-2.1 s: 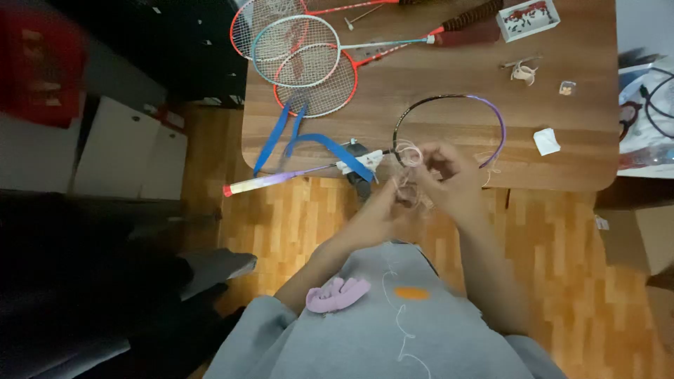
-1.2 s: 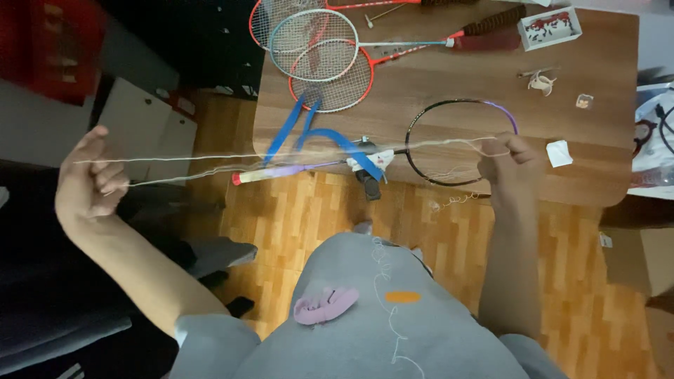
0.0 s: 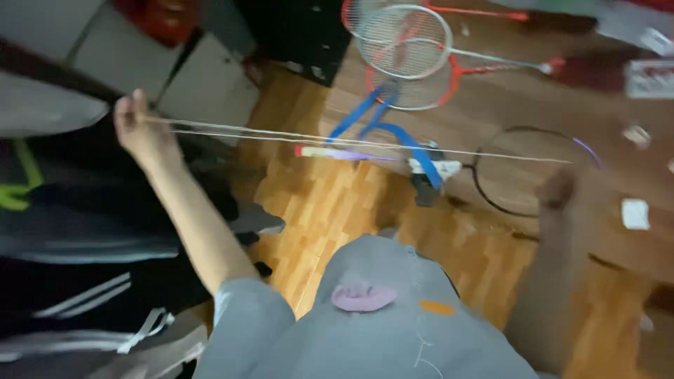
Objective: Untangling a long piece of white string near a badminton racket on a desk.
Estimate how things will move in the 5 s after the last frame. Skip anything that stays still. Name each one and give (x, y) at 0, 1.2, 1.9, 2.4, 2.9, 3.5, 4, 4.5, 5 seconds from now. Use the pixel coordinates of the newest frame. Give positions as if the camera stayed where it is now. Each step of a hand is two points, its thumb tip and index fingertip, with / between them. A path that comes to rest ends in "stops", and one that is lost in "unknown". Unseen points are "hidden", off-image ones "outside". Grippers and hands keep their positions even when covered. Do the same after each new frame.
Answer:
long white string: (337, 142) (465, 166) (520, 207) (520, 217) (509, 219) (505, 223) (508, 215) (489, 192) (470, 194)
left hand: (138, 100)/(128, 97) (317, 117)/(320, 120) (521, 204)/(531, 196) (512, 215)/(523, 210) (501, 215)/(508, 211) (497, 220)/(505, 215) (486, 205)/(498, 202) (445, 176)/(452, 170) (417, 184)/(423, 183)
right hand: (595, 173)/(577, 191) (535, 192)/(538, 182) (521, 213)/(538, 204) (525, 217)/(528, 212) (514, 227)/(523, 222) (522, 226)/(516, 219) (547, 260)/(531, 222) (567, 225)/(536, 224) (533, 205)/(533, 197)

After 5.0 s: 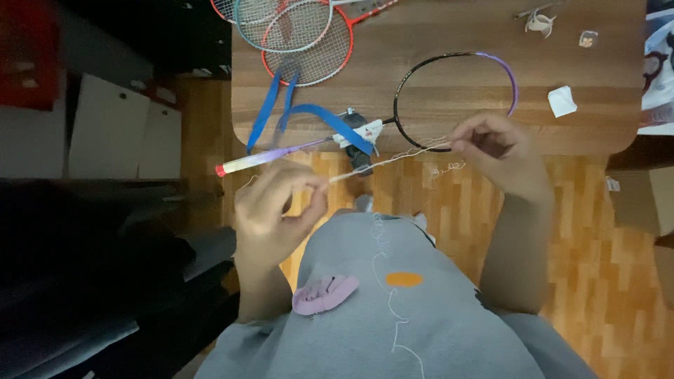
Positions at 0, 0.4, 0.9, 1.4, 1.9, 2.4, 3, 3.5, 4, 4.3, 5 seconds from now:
long white string: (388, 161) (363, 176) (366, 173) (361, 207) (379, 192) (390, 192) (378, 172) (350, 194) (335, 186) (338, 175) (353, 184)
left hand: (325, 178)/(326, 177) (306, 152)/(311, 151) (318, 161)/(331, 190) (320, 221)/(324, 228) (364, 191)/(359, 201) (375, 201)/(378, 192) (360, 192)/(350, 177) (350, 195)/(329, 183) (330, 187)/(317, 177) (330, 184)/(322, 170) (348, 188)/(346, 180)
right hand: (456, 142)/(453, 134) (427, 213)/(419, 208) (345, 182)/(342, 172) (370, 124)/(362, 117) (405, 126)/(397, 113) (427, 126)/(412, 108) (411, 240)/(392, 221) (366, 185)/(355, 181) (352, 185)/(348, 173) (353, 174)/(348, 168) (365, 178)/(365, 168)

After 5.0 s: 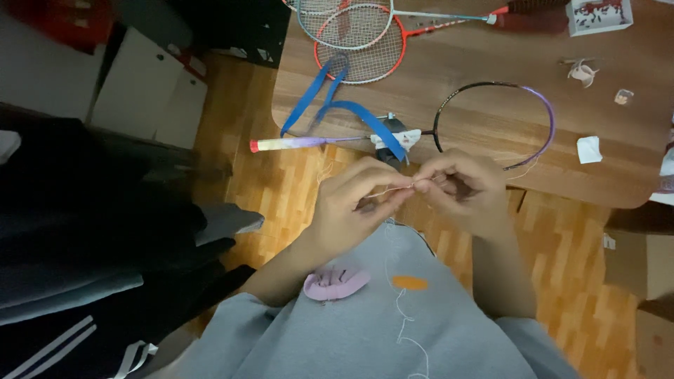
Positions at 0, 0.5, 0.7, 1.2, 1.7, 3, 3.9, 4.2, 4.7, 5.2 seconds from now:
long white string: (409, 186) (414, 190) (419, 190) (415, 177) (411, 176) (422, 189) (317, 168) (307, 157) (306, 155) (365, 146)
left hand: (408, 189)/(411, 180) (414, 194)/(418, 181) (419, 200)/(418, 187) (400, 181)/(402, 171) (398, 184)/(399, 176) (299, 157)/(301, 151) (266, 156)/(265, 153) (247, 153)/(247, 148) (244, 126)/(243, 121) (365, 180)/(348, 113)
right hand: (416, 184)/(420, 175) (427, 184)/(424, 180) (431, 186)/(428, 181) (425, 180)/(418, 171) (402, 185)/(410, 177) outside/(649, 214) (365, 200)/(326, 181) (317, 152)/(294, 147) (355, 177)/(328, 170) (384, 175)/(360, 136)

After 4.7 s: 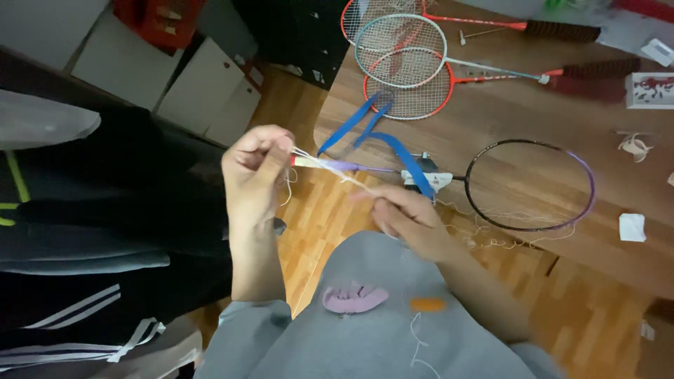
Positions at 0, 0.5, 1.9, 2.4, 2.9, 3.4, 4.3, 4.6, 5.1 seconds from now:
long white string: (339, 175) (396, 177) (399, 198) (393, 186) (241, 132) (294, 159) (380, 219) (400, 240) (411, 264)
left hand: (288, 140)/(288, 136) (391, 208)/(385, 144) (398, 207)/(394, 177) (382, 178)/(378, 159) (175, 100)/(165, 101) (270, 143)/(257, 145) (363, 223)/(349, 213) (385, 247)/(374, 232) (403, 267)/(397, 250)
right hand: (381, 203)/(357, 193) (409, 207)/(392, 166) (451, 204)/(427, 217) (454, 208)/(447, 233) (384, 240)/(369, 236) (389, 219)/(364, 198) (513, 187)/(488, 204) (526, 207)/(507, 206) (451, 274)/(427, 237)

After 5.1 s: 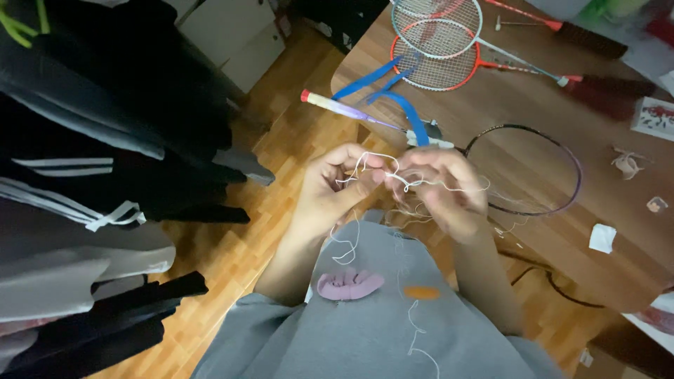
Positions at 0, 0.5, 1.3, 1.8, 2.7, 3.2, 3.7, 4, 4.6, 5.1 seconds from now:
long white string: (392, 176) (399, 175) (403, 178) (393, 188) (399, 207) (403, 212) (405, 199) (392, 198) (375, 191) (350, 197)
left hand: (384, 177)/(381, 163) (388, 182)/(382, 167) (388, 186)/(375, 180) (384, 187)/(373, 185) (393, 204)/(383, 211) (389, 210)/(378, 231) (329, 191)/(299, 221) (286, 165)/(268, 181) (265, 152)/(257, 145) (292, 157)/(295, 147)
right hand: (427, 189)/(413, 154) (437, 173)/(427, 171) (469, 159)/(446, 167) (455, 165)/(440, 173) (401, 206)/(397, 206) (409, 199)/(407, 210) (423, 188)/(417, 189) (412, 192)/(409, 193) (450, 189)/(430, 193) (376, 261)/(363, 189)

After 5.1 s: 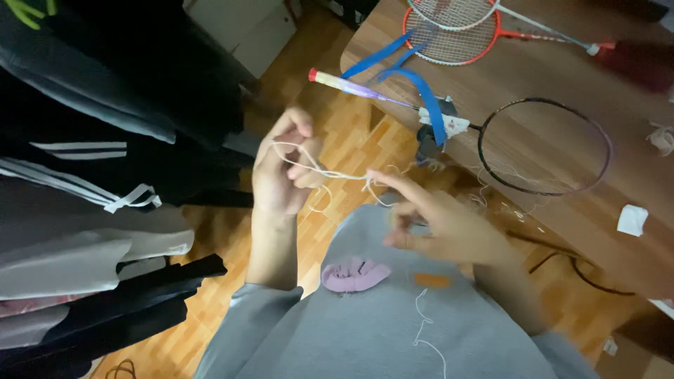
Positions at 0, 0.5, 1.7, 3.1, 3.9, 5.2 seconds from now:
long white string: (358, 179) (369, 177) (407, 162) (408, 162) (423, 155) (428, 163)
left hand: (298, 139)/(301, 129) (321, 153)/(335, 125) (403, 178)/(401, 174) (401, 179)/(397, 176) (411, 168)/(420, 163) (424, 177)/(429, 177)
right hand: (385, 244)/(372, 172) (386, 181)/(374, 170) (407, 176)/(414, 167) (412, 171)/(412, 169) (417, 168)/(423, 167) (431, 171)/(433, 174)

